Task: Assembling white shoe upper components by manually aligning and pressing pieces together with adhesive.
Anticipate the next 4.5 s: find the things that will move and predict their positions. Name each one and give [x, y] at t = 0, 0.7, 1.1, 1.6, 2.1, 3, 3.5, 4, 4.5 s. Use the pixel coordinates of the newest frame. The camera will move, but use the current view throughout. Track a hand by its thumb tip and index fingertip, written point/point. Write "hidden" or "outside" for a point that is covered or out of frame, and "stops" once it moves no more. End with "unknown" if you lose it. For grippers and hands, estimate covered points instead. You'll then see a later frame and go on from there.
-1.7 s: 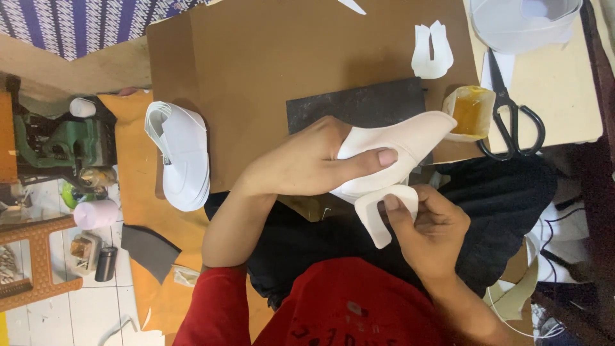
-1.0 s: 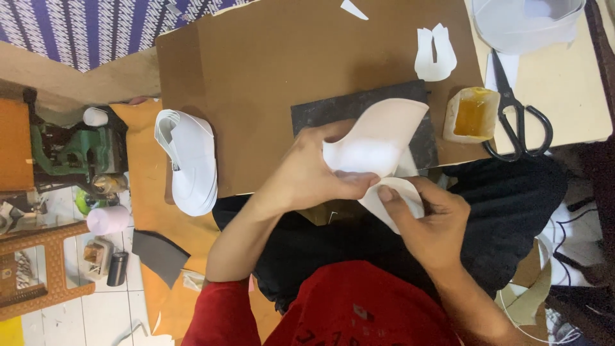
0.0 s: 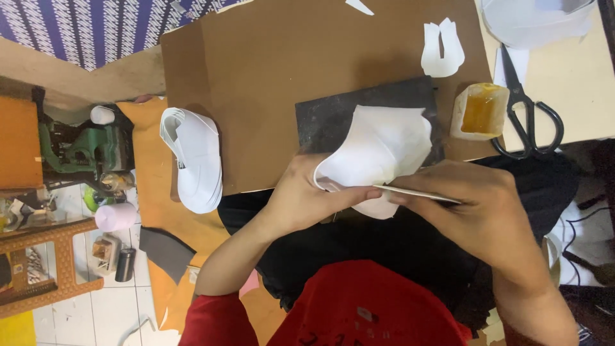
white shoe upper: [377, 154] [380, 156] [382, 149] [375, 162] [373, 165] [382, 177] [380, 185] [380, 186] [370, 207]
white U-shaped eyestay piece: [413, 193] [412, 203] [405, 203] [412, 198] [405, 194] [393, 211] [395, 219] [394, 210] [391, 230]
left hand: [369, 197]/[359, 185] [377, 204]/[369, 176] [375, 201]/[359, 177] [371, 198]/[346, 200] [365, 202]/[356, 186] [369, 214]/[360, 202] [365, 227]/[364, 205] [363, 193]/[348, 203] [353, 242]/[356, 202]
right hand: [407, 200]/[401, 184] [386, 199]/[403, 193] [387, 193]/[397, 185] [388, 199]/[402, 190] [392, 198]/[408, 190] [412, 217]/[417, 202] [413, 219]/[434, 218] [414, 211]/[429, 204] [414, 233]/[428, 221]

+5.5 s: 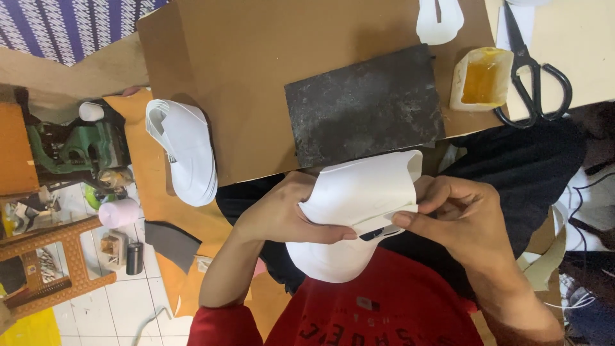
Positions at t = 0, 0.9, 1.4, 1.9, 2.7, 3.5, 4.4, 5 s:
white shoe upper: [354, 207] [353, 145] [356, 114] [361, 127] [361, 129] [365, 123] [347, 114] [335, 124]
white U-shaped eyestay piece: [377, 228] [376, 161] [376, 130] [384, 141] [388, 138] [383, 119] [381, 134] [369, 147]
left hand: [346, 238]/[346, 210] [353, 168]/[347, 112] [371, 145]/[350, 84] [362, 156]/[355, 107] [363, 157]/[353, 107] [373, 140]/[360, 127] [351, 147]/[336, 119] [341, 140]/[335, 117]
right hand: [402, 224]/[429, 222] [384, 172]/[393, 85] [369, 139]/[377, 99] [400, 120]/[404, 102] [404, 114]/[407, 98] [374, 126]/[386, 90] [375, 154]/[372, 126] [369, 149]/[366, 138]

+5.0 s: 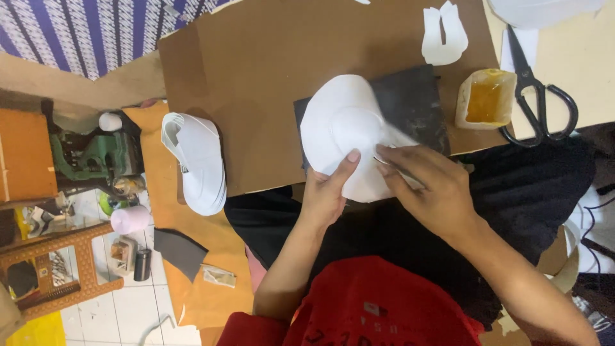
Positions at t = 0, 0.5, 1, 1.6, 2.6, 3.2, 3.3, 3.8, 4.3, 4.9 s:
white shoe upper: [351, 139] [345, 141] [364, 154] [358, 156] [356, 159] [355, 156] [355, 157] [355, 158] [334, 145] [329, 142]
white U-shaped eyestay piece: [382, 161] [372, 165] [386, 172] [380, 181] [389, 188] [384, 190] [384, 190] [382, 190] [364, 158] [359, 153]
left hand: [356, 154]/[350, 133] [358, 158]/[344, 138] [343, 154]/[353, 154] [380, 164]/[367, 162] [380, 168]/[365, 166] [366, 164]/[354, 163] [368, 164]/[354, 163] [376, 178]/[359, 153] [359, 162]/[332, 141] [349, 149]/[324, 132]
right hand: [383, 164]/[380, 153] [371, 180]/[366, 158] [387, 153]/[390, 150] [376, 163]/[379, 160] [376, 167]/[379, 163] [378, 181]/[379, 172] [377, 182]/[380, 172] [376, 179]/[375, 174] [377, 183]/[375, 177] [377, 186]/[381, 180]

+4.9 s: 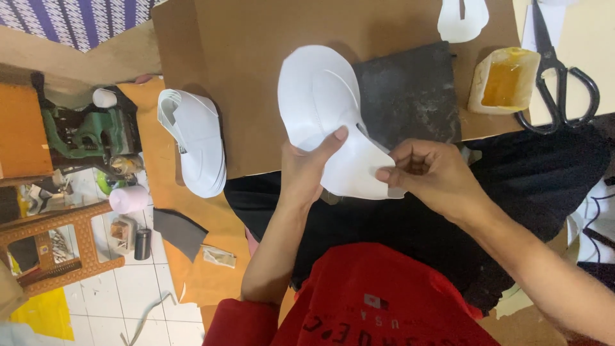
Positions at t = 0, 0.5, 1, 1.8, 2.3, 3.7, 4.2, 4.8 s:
white shoe upper: [332, 127] [333, 132] [345, 166] [352, 104] [377, 124] [344, 144] [357, 142] [367, 90]
white U-shaped eyestay piece: [363, 139] [357, 145] [369, 157] [357, 128] [349, 145] [368, 160] [367, 149] [365, 136]
left hand: [352, 135]/[326, 116] [342, 137]/[340, 130] [291, 145]/[313, 146] [354, 143]/[335, 118] [341, 140]/[338, 125] [340, 165]/[341, 144] [331, 170]/[328, 132] [352, 137]/[340, 84]
right hand: [381, 175]/[386, 169] [364, 155]/[363, 162] [365, 186]/[380, 172] [372, 141]/[382, 123] [364, 167]/[378, 144] [405, 118]/[399, 107] [378, 158]/[405, 148] [391, 133]/[395, 91]

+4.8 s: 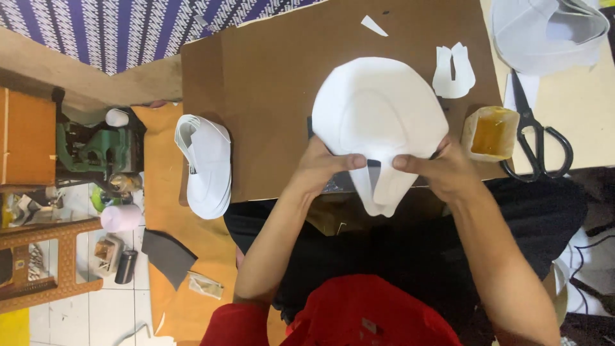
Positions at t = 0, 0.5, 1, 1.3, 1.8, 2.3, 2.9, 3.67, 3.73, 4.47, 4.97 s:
white shoe upper: [379, 130] [379, 140] [380, 162] [379, 142] [380, 139] [382, 140] [390, 146] outside outside outside outside
white U-shaped eyestay piece: [375, 168] [375, 172] [377, 173] [378, 154] [378, 154] [382, 155] [386, 151] outside outside hidden hidden
left hand: [366, 168]/[355, 124] [374, 157]/[358, 125] [369, 157]/[358, 157] [367, 147]/[339, 135] [378, 143]/[359, 143] [368, 157]/[353, 138] [351, 129]/[363, 129] outside outside [468, 61]/[473, 44] [225, 154]/[187, 157]
right hand: [398, 168]/[402, 133] [390, 166]/[393, 132] [392, 158]/[404, 146] [393, 139]/[415, 124] [385, 139]/[399, 137] [395, 141]/[410, 133] [434, 126]/[439, 116] outside outside [539, 53]/[563, 15] [491, 117]/[490, 103]

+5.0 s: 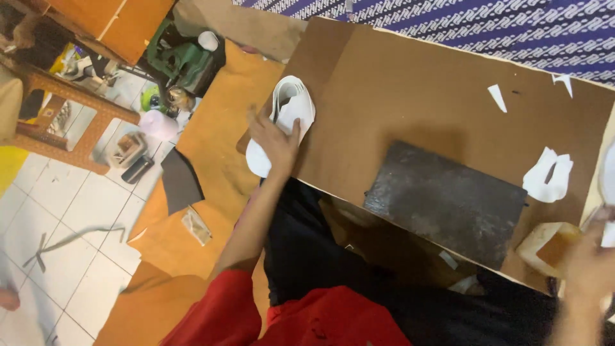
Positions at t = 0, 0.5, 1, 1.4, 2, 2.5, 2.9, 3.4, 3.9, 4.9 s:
nested stack of white shoe uppers: [282, 123] [351, 127] [453, 178] [445, 186] [460, 179] [492, 190] [491, 190] [494, 211] stops
white shoe upper: hidden hidden hidden hidden hidden [466, 179] [458, 174] [463, 172] [518, 151] [465, 275]
left hand: [303, 124]/[271, 108] [365, 127]/[346, 135] [442, 148]/[441, 156] [423, 154]/[430, 154] [431, 151]/[424, 147] [473, 175]/[431, 152] [463, 172]/[425, 152] [474, 155]/[432, 142] [499, 140]/[536, 111] [468, 252]/[476, 232]
right hand: [575, 229]/[581, 216] [442, 221]/[448, 216] [464, 165]/[458, 175] [472, 179]/[463, 170] [485, 187]/[496, 176] [569, 247]/[610, 259] [590, 243]/[605, 250] [575, 269]/[594, 274] [589, 282]/[612, 282] [524, 296]/[534, 264]

